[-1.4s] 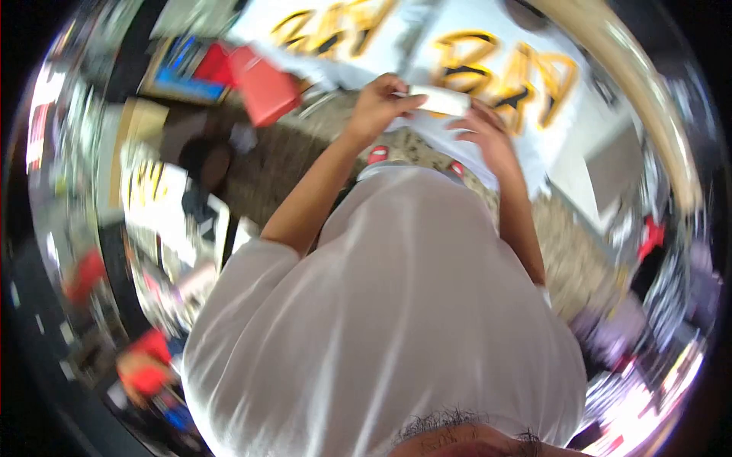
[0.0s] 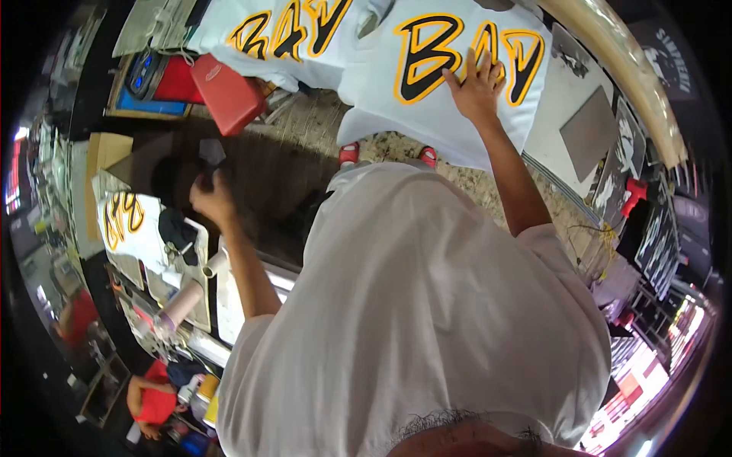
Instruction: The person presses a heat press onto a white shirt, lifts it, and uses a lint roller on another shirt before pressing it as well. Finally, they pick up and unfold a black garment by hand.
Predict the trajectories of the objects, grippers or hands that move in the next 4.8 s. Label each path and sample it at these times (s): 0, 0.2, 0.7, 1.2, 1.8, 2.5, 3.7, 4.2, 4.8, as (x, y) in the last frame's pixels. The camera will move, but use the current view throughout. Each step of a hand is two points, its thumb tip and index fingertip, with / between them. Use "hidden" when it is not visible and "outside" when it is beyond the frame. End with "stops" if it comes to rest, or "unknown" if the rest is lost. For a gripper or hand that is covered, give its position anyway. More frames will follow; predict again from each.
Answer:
white T-shirt with BAD print: (457, 74) (460, 77) (455, 78) (451, 93) (428, 136) (450, 112) (501, 236) (566, 224) (601, 202)
left hand: (223, 166)/(207, 170) (347, 91)/(335, 74) (413, 88)/(396, 50) (347, 85)/(351, 91) (334, 161)/(333, 161) (385, 40)/(369, 47) (427, 256)/(426, 248) (542, 220)/(543, 215) (607, 159)/(606, 152)
right hand: (450, 71)/(480, 50) (505, 95)/(533, 89) (527, 141)/(514, 138) (521, 171)/(513, 167) (472, 216)/(470, 212) (532, 107)/(534, 112) (568, 245)/(560, 236) (609, 232)/(609, 218) (641, 215)/(639, 207)

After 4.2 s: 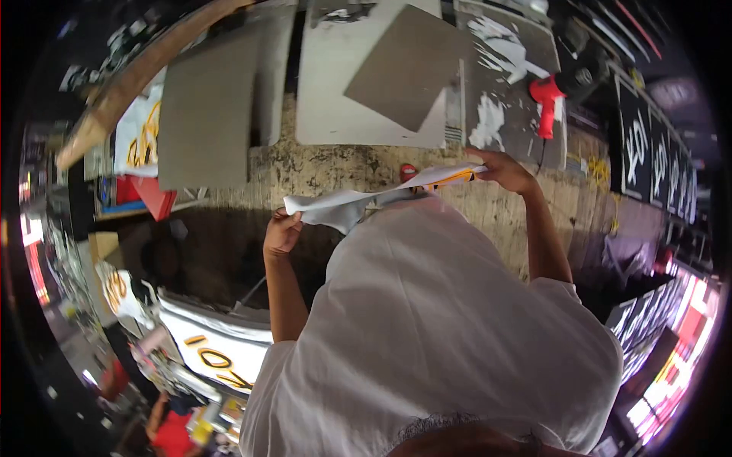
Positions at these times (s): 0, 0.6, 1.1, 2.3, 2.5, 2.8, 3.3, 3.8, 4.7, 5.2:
white T-shirt with BAD print: (389, 194) (452, 128) (424, 113) (413, 122) (408, 112) (361, 140) hidden hidden hidden hidden
left hand: (296, 211)/(297, 204) (326, 88)/(327, 81) (324, 127)/(314, 130) (316, 242)/(320, 240) (297, 280)/(302, 278) (262, 307)/(265, 303) (185, 349)/(186, 353) (206, 335)/(204, 350) (164, 311)/(156, 320) (155, 301)/(156, 304)
right hand: (476, 172)/(465, 152) (537, 116)/(533, 107) (499, 139)/(510, 133) (390, 82)/(380, 60) (393, 44)/(401, 20) (343, 156)/(346, 153) (266, 274)/(265, 257) (229, 263)/(232, 256) (201, 194)/(203, 191) (143, 179)/(145, 174)

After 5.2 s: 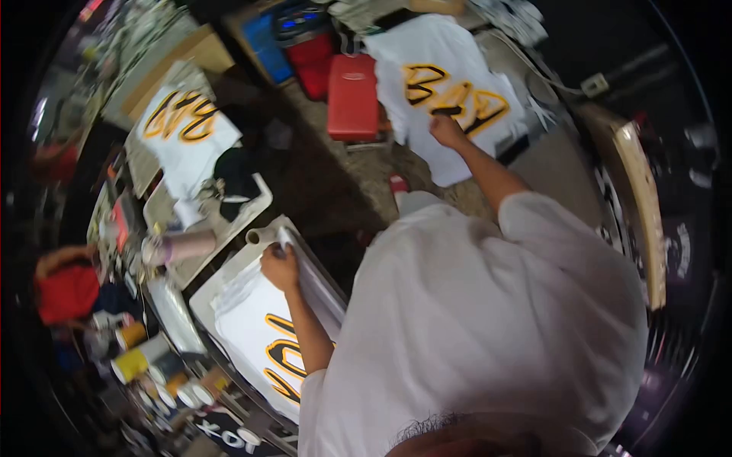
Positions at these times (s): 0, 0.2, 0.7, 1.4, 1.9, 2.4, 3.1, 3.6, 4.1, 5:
white T-shirt with BAD print: (448, 94) (448, 94) (445, 100) (436, 84) (387, 87) (359, 101) (336, 94) (327, 96) (325, 98) (333, 107)
left hand: (288, 243)/(278, 243) (288, 241)/(280, 242) (313, 196)/(316, 196) (316, 173)/(330, 179) (310, 188)/(324, 198) (343, 116)/(336, 112) (308, 108)/(305, 112) (297, 104)/(295, 108) (302, 118)/(293, 120) (304, 192)/(297, 193)
right hand: (433, 127)/(436, 125) (451, 102)/(453, 99) (476, 77)/(483, 72) (431, 72)/(433, 70) (348, 93)/(349, 90) (325, 107)/(326, 104) (346, 68)/(340, 63) (337, 62)/(330, 58) (329, 41)/(326, 39) (312, 45)/(305, 44)

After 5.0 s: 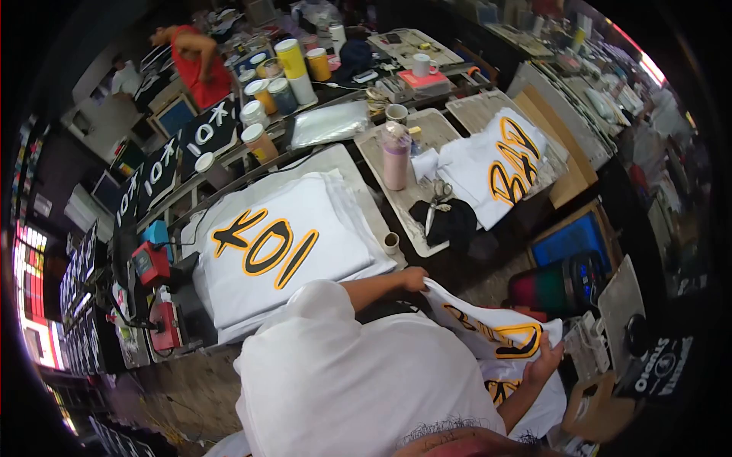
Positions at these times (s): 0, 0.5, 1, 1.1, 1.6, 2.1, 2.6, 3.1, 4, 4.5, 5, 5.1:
white T-shirt with BAD print: (494, 329) (495, 345) (463, 382) (449, 395) (339, 447) outside outside outside (338, 451) hidden hidden hidden
left hand: (425, 290)/(425, 283) (486, 271)/(486, 267) (518, 328)/(521, 332) (506, 343)/(510, 347) (424, 403)/(426, 411) outside outside outside (455, 446)/(457, 442) (449, 442)/(452, 438) stops
right hand: (548, 330)/(552, 322) (546, 376)/(552, 374) (446, 445)/(442, 441) (431, 450)/(424, 446) outside outside outside outside outside outside stops

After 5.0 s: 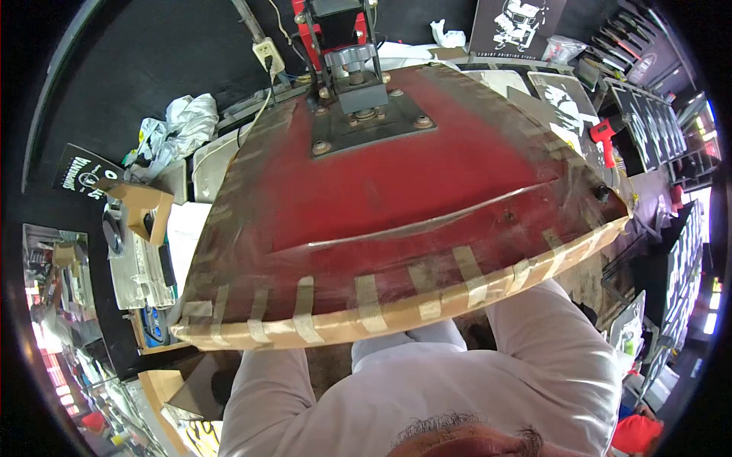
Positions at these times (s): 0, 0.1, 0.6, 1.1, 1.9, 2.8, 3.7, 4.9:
white T-shirt with BAD print: hidden hidden (392, 265) (385, 225) (389, 232) (393, 237) (393, 241) (395, 251)
left hand: (278, 258)/(276, 256) (277, 263)/(274, 259) (346, 222)/(330, 205) (316, 306)/(327, 296) (307, 325)/(309, 318) (319, 338)/(315, 333) (332, 329)/(326, 328) (334, 332)/(328, 331)
right hand: (493, 211)/(501, 195) (491, 210)/(499, 193) (405, 193)/(413, 172) (452, 261)/(471, 236) (488, 306)/(487, 299) (493, 301)/(500, 290) (483, 291)/(489, 291) (484, 295)/(489, 290)

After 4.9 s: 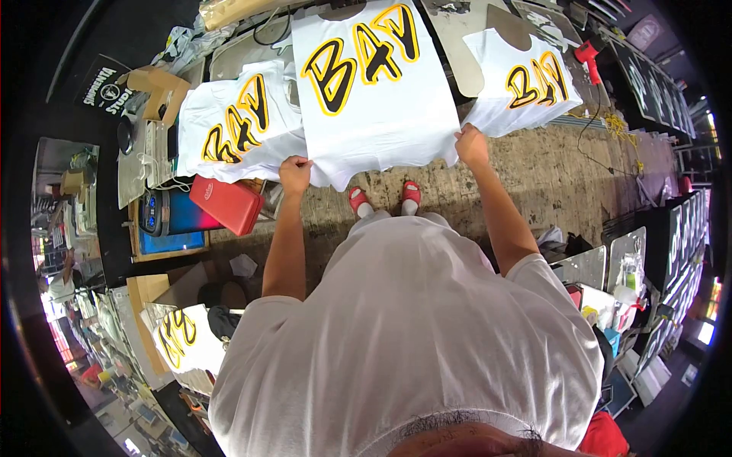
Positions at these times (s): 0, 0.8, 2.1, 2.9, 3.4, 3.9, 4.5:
red heat press lid with taped edges: (246, 9) (246, 9) hidden hidden (362, 81) (369, 69) (368, 75)
left hand: (311, 158)/(305, 159) (311, 144)/(304, 144) unknown

